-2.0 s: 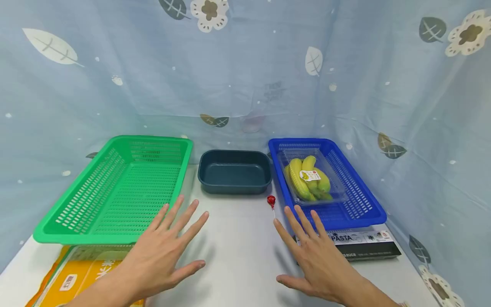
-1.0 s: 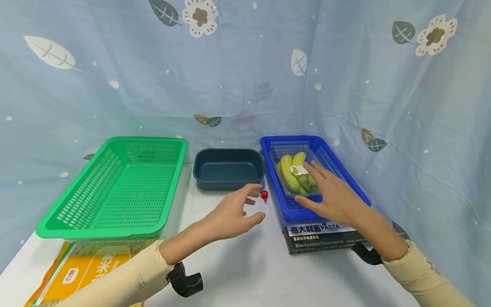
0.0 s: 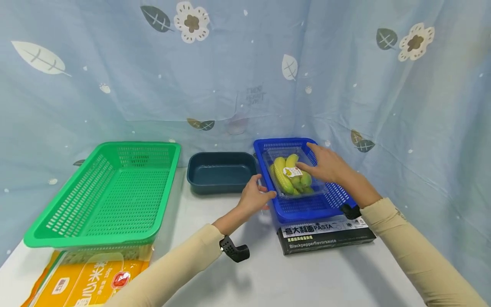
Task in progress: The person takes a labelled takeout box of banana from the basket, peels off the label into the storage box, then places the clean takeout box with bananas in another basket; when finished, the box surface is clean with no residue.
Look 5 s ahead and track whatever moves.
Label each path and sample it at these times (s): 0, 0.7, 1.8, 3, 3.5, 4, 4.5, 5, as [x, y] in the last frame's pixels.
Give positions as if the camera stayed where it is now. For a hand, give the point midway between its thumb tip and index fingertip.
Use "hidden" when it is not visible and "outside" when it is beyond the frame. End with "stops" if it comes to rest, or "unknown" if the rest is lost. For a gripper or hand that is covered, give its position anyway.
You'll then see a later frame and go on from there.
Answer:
clear plastic box of bananas: [292, 173] [292, 173] [291, 173] [300, 162] [302, 156] [296, 153] [285, 151] [267, 151]
white banana label sticker: [292, 171] [292, 171] [292, 172] [299, 160] [301, 155] [295, 152] [281, 149] [262, 149]
left hand: [267, 184] [269, 184] [269, 184] [268, 184] [270, 183] [269, 182] [262, 176] [239, 166]
right hand: [303, 154] [304, 145] [303, 155] [319, 141] [325, 133] [321, 128] [314, 130] [303, 136]

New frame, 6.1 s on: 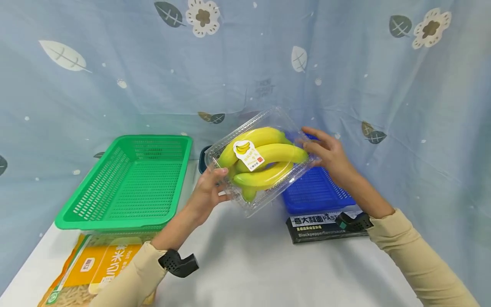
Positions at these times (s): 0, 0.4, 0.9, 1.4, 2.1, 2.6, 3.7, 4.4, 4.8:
clear plastic box of bananas: [261, 161] [248, 161] [236, 174] [236, 206] [232, 219] [230, 209] stops
white banana label sticker: [248, 154] [236, 151] [228, 163] [229, 195] [225, 208] [222, 199] stops
left hand: [222, 166] [203, 164] [195, 172] [200, 204] [200, 217] [198, 207] stops
right hand: [303, 135] [289, 154] [277, 173] [277, 205] [265, 218] [259, 212] [251, 206] [225, 189] [216, 189]

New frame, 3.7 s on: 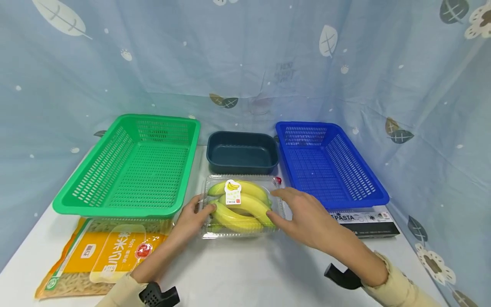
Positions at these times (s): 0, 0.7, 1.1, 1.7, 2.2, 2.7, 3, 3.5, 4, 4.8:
white banana label sticker: [232, 192] [232, 192] [233, 193] [232, 195] [232, 195] [233, 196] [237, 195] [249, 197] [257, 198] [262, 170]
left hand: [207, 200] [207, 200] [207, 201] [207, 201] [208, 202] [208, 202] [207, 203] [205, 201] [215, 197] [210, 151]
right hand: [267, 205] [238, 185] [227, 183] [224, 187] [229, 188] [234, 191] [239, 192] [253, 198] [265, 199] [265, 170]

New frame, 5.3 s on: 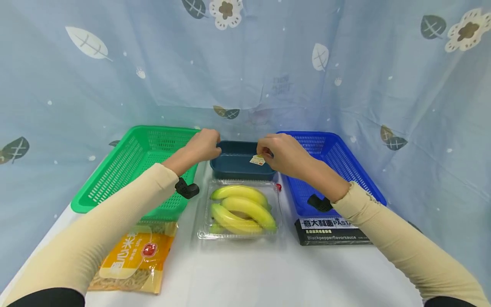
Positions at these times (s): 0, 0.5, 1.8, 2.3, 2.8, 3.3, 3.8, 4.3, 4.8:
right hand: [260, 156] [262, 152] [254, 150] [252, 153] [247, 153] [253, 150] [261, 149] [258, 150] [263, 157]

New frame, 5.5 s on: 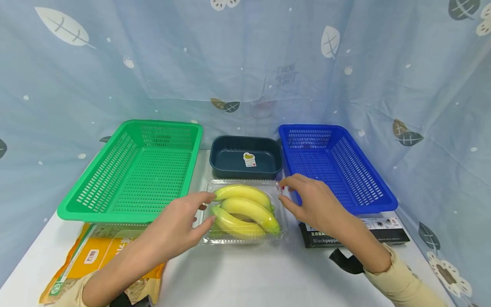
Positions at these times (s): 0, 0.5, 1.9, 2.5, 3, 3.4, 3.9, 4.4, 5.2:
clear plastic box of bananas: [245, 211] [245, 211] [245, 217] [256, 218] [251, 212] [236, 209] [206, 189] [174, 168] [152, 155]
left hand: [213, 210] [205, 234] [206, 198] [212, 200] [204, 204] [186, 206] [153, 195] [124, 182] [104, 171]
right hand: [277, 195] [285, 223] [284, 223] [303, 229] [307, 208] [290, 191] [257, 160] [221, 126] [191, 114]

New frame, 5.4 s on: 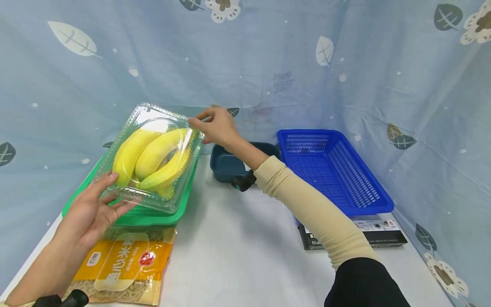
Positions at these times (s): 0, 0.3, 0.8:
left hand: [106, 174] [95, 174] [97, 170]
right hand: [189, 119] [184, 120] [178, 124]

